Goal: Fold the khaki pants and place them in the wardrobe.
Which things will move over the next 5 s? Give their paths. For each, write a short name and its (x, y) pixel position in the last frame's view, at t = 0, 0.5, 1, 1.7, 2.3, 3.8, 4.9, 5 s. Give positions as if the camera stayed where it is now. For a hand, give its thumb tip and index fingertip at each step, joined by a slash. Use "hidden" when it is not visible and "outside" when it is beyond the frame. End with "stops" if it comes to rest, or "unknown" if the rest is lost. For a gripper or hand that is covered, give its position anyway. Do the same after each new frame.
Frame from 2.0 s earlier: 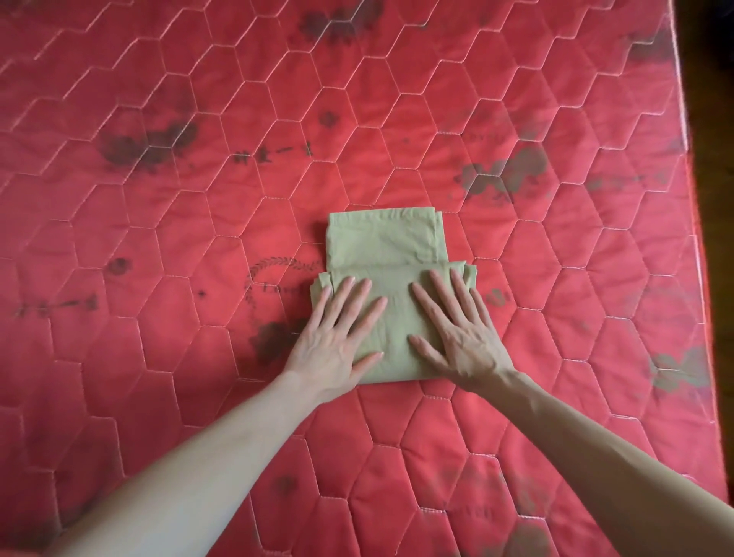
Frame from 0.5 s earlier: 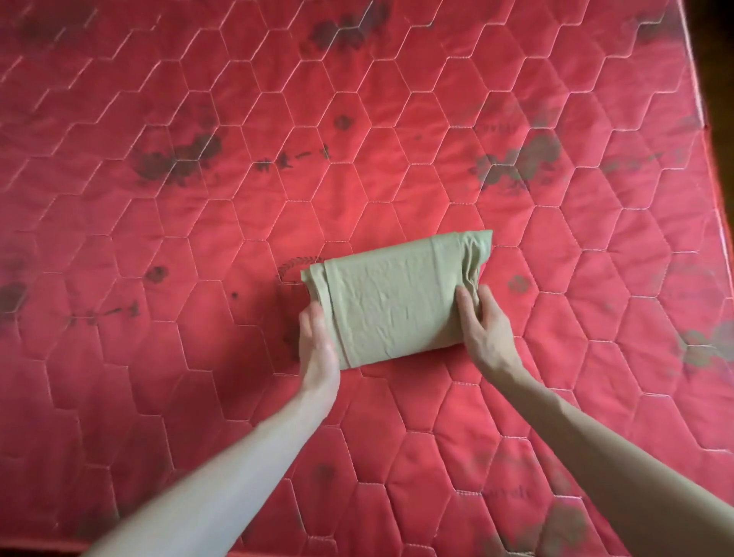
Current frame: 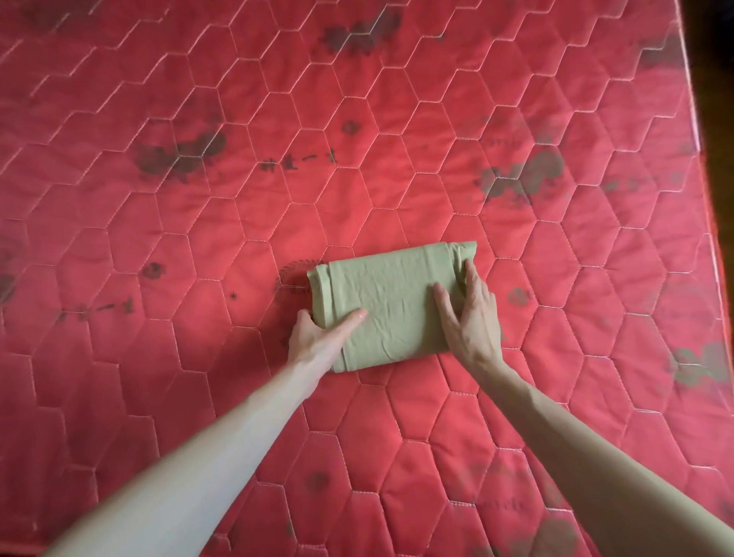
left hand: (365, 309)/(330, 314) (365, 321)/(344, 307) (354, 322)/(328, 290) unknown
right hand: (438, 287)/(468, 261) (457, 272)/(459, 301) (445, 295)/(468, 295) unknown

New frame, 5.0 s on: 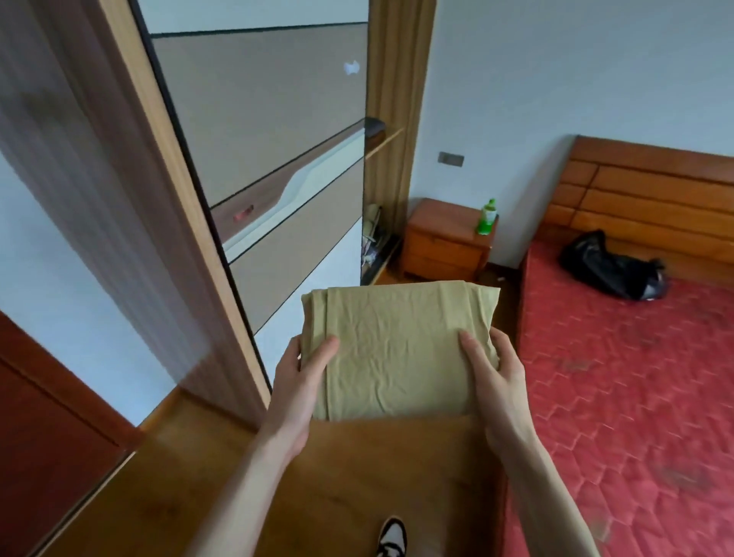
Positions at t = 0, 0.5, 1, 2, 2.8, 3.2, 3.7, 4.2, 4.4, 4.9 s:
khaki pants: (397, 351) (447, 266) (449, 212) (442, 148) (440, 120) (411, 109) (386, 99) (373, 108) (371, 116) (373, 115)
left hand: (335, 342)/(333, 335) (406, 245)/(402, 246) (419, 197)/(414, 199) (424, 133)/(422, 134) (424, 116)/(420, 118) (399, 102)/(390, 108) (374, 95)/(364, 100) (362, 106)/(353, 112) (360, 112)/(352, 119) (365, 110)/(352, 111)
right hand: (465, 334)/(472, 319) (497, 252)/(508, 251) (489, 197)/(497, 199) (471, 140)/(474, 142) (460, 113)/(461, 113) (429, 101)/(428, 103) (396, 92)/(394, 95) (378, 98)/(374, 102) (376, 106)/(373, 112) (376, 107)/(374, 107)

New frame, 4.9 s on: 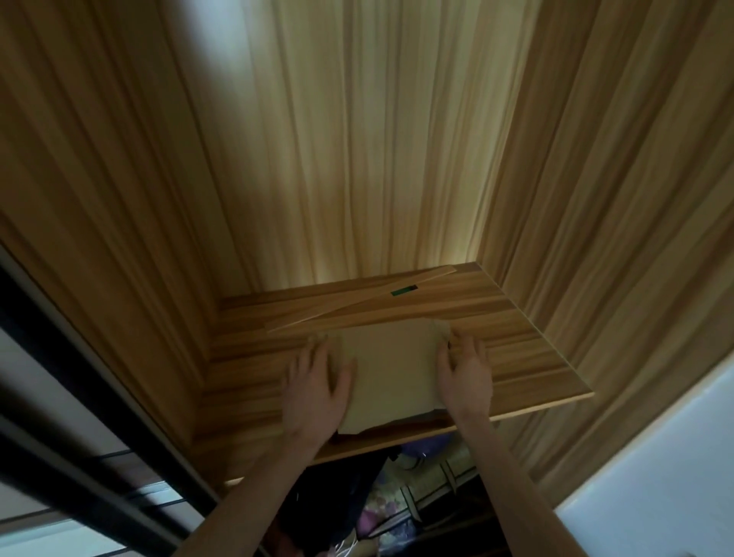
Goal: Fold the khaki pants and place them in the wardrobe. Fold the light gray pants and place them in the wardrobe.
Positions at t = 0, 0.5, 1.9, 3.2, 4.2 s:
left hand: (348, 360)/(329, 337) (361, 433)/(371, 373) (284, 413)/(264, 366) unknown
right hand: (443, 344)/(451, 335) (406, 358)/(410, 339) (367, 381)/(382, 342) unknown

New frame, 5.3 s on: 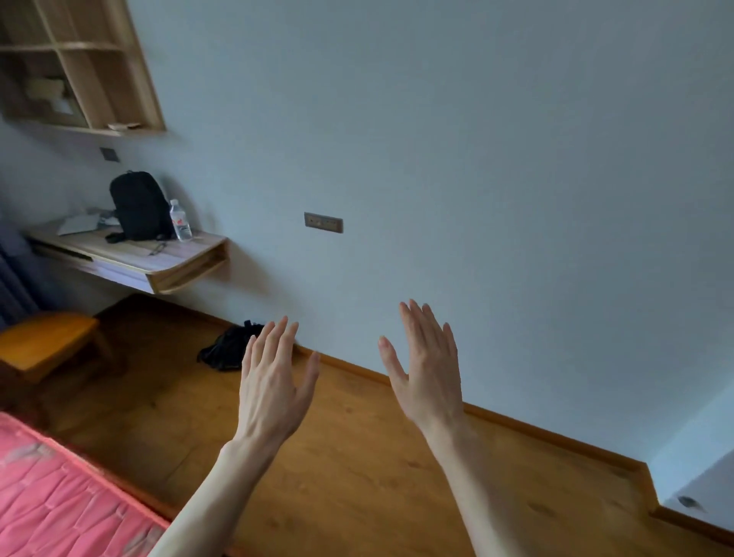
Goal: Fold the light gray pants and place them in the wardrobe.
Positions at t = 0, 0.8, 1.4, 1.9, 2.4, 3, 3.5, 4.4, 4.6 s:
left hand: (314, 352)/(293, 324) (238, 258)/(213, 247) (143, 232)/(115, 229) (66, 217)/(36, 216) outside outside outside outside outside
right hand: (386, 337)/(403, 302) (285, 230)/(287, 212) (175, 206)/(173, 190) (96, 195)/(91, 181) (30, 187)/(21, 178) outside outside outside outside

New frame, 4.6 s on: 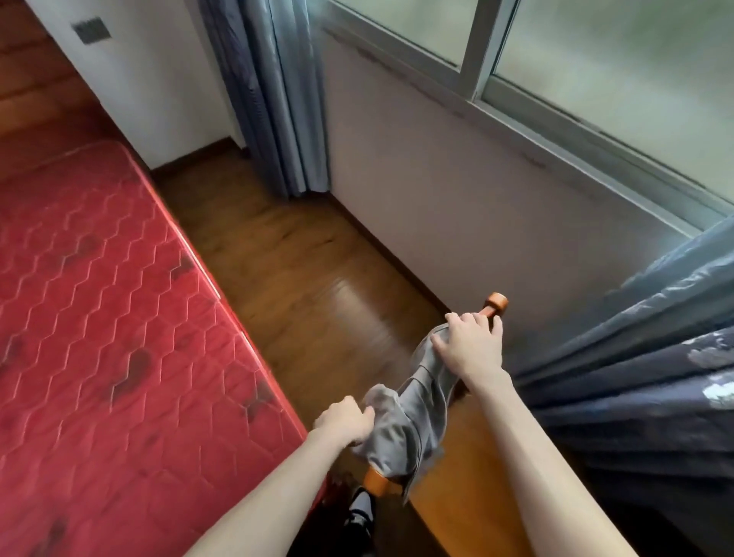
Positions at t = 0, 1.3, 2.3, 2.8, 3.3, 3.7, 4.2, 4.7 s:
light gray pants: (411, 413) (332, 356) outside (23, 543) outside outside outside outside
left hand: (369, 404)/(350, 410) (128, 318)/(135, 307) outside outside outside outside outside outside
right hand: (436, 331)/(449, 321) (248, 213)/(241, 187) outside outside outside outside outside outside

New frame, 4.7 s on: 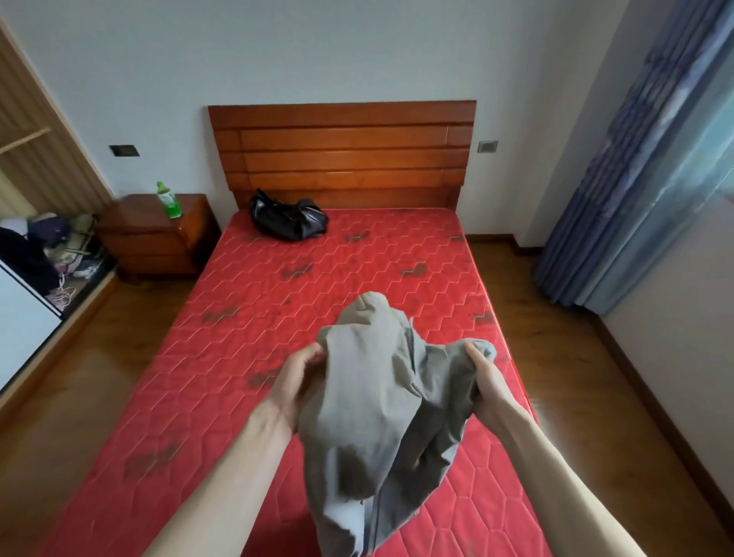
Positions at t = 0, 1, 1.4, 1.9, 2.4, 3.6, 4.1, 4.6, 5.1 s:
light gray pants: (381, 413) (398, 396) (410, 391) (404, 395) (412, 394) (383, 384) (404, 355) (413, 263) (406, 290)
left hand: (341, 358)/(339, 359) (357, 320)/(362, 315) (321, 322)/(346, 306) (312, 330)/(317, 318) (367, 317)/(365, 318) (363, 302)/(356, 260) (362, 266)/(356, 237) (378, 97)/(367, 89) (355, 149)/(339, 140)
right hand: (464, 341)/(451, 355) (467, 333)/(463, 323) (490, 313)/(478, 277) (494, 322)/(506, 322) (448, 303)/(460, 306) (405, 308)/(398, 287) (428, 238)/(431, 228) (454, 144)/(464, 104) (437, 185)/(440, 159)

